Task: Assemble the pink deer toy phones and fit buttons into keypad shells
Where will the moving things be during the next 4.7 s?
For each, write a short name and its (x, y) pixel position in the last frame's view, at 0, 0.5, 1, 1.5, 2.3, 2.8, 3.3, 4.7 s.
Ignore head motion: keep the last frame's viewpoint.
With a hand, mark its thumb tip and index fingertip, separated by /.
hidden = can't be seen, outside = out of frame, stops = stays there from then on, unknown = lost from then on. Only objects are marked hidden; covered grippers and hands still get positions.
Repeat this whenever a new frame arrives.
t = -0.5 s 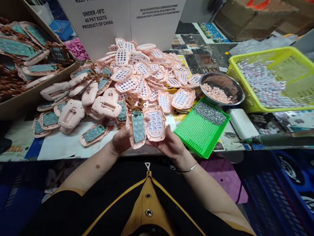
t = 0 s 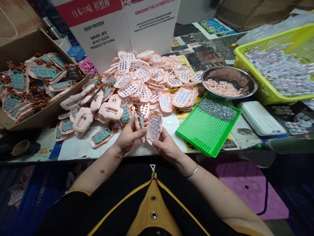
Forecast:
pink deer phone back shell with circuit board and antlers: (140, 125) (144, 128) (144, 129) (139, 121) (148, 127) (146, 132) (147, 131) (161, 133)
pink keypad front shell: (155, 127) (158, 127) (157, 126) (156, 126) (152, 129) (154, 132) (153, 130) (162, 129)
left hand: (147, 129)/(146, 117) (152, 144)/(154, 122) (150, 147)/(155, 125) (152, 129)/(144, 115) (149, 129)/(156, 121) (147, 127)/(152, 121) (153, 131)/(154, 121) (160, 137)/(160, 127)
right hand: (151, 144)/(150, 123) (159, 139)/(151, 128) (159, 139)/(150, 132) (151, 138)/(150, 129) (144, 145)/(145, 124) (144, 148)/(142, 135) (151, 137)/(147, 128) (159, 140)/(161, 128)

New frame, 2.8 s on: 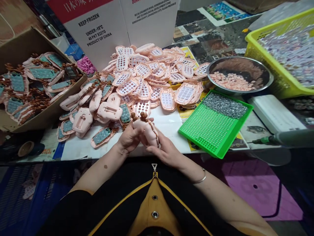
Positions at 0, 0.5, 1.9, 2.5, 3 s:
pink deer phone back shell with circuit board and antlers: (146, 132) (146, 132) (161, 134) (156, 123) (148, 126)
pink keypad front shell: (153, 132) (152, 131) (162, 131) (156, 120) (152, 124)
left hand: (145, 128)/(151, 121) (152, 133)/(154, 120) (159, 139)/(159, 128) (157, 128)/(154, 123) (141, 112)/(154, 114)
right hand: (144, 150)/(142, 136) (150, 138)/(147, 128) (160, 141)/(161, 129) (159, 128)/(156, 122) (150, 137)/(149, 128)

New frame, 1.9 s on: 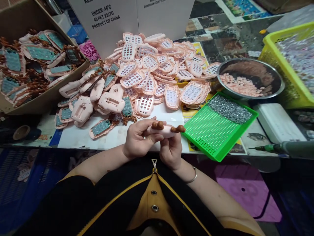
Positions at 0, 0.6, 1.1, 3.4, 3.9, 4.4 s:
pink deer phone back shell with circuit board and antlers: (163, 132) (159, 120) (150, 122) (177, 145) stops
pink keypad front shell: (165, 128) (160, 117) (155, 121) hidden hidden hidden
gray electric screwdriver: (295, 149) (295, 149) (295, 149) (279, 150) (273, 152) (266, 154)
left hand: (162, 137)/(163, 125) (161, 125)/(157, 120) (146, 107)/(158, 111) (186, 145)/(184, 139) stops
right hand: (161, 138)/(164, 126) (162, 126)/(159, 119) (152, 134)/(151, 125) (252, 139)/(242, 147) unknown

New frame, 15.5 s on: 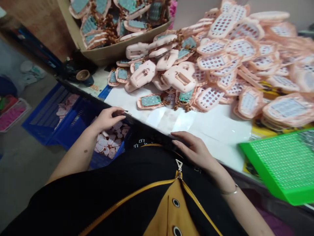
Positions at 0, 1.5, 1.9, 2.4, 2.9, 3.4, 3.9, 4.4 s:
pink deer phone back shell with circuit board and antlers: (180, 77) (199, 110) (189, 110) (190, 110) (189, 118) (193, 116) (199, 106) (195, 120)
pink keypad front shell: (250, 103) (250, 103) (251, 97) (216, 108) (217, 126) (220, 123) (212, 111) (208, 122)
left hand: (126, 116)/(124, 111) (213, 114)/(211, 99) (196, 85)/(211, 106) (198, 85)/(208, 104) (193, 91)/(212, 117) (210, 97)/(210, 121) (229, 116)/(215, 97) (228, 112)/(220, 108)
right hand: (173, 141)/(170, 136) (205, 124)/(208, 105) (249, 107)/(244, 113) (217, 124)/(208, 124) (249, 127)/(216, 114) (238, 126)/(210, 115) (207, 121)/(204, 106) (206, 130)/(195, 115)

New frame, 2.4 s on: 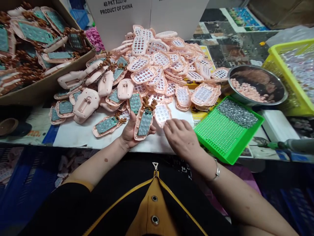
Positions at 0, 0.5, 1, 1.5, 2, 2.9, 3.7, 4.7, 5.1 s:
pink deer phone back shell with circuit board and antlers: (144, 124) (144, 134) (144, 132) (147, 119) (148, 133) (148, 130) (167, 128) (155, 119) (179, 148)
pink keypad front shell: (162, 115) (166, 133) (166, 131) (157, 123) (157, 135) (159, 130) (173, 128) (169, 121) hidden
left hand: (133, 108)/(152, 118) (125, 122)/(157, 129) (139, 124)/(156, 135) (161, 131)/(153, 111) (159, 129)/(160, 120) (161, 134)/(158, 124) (175, 132)/(172, 127) (164, 106)/(171, 106) (199, 144)/(198, 141)
right hand: (167, 129)/(163, 130) (182, 129)/(161, 123) (173, 134)/(157, 126) (152, 138)/(150, 119) (154, 147)/(146, 131) (161, 141)/(153, 133) (170, 136)/(162, 127) (164, 148)/(161, 127) unknown

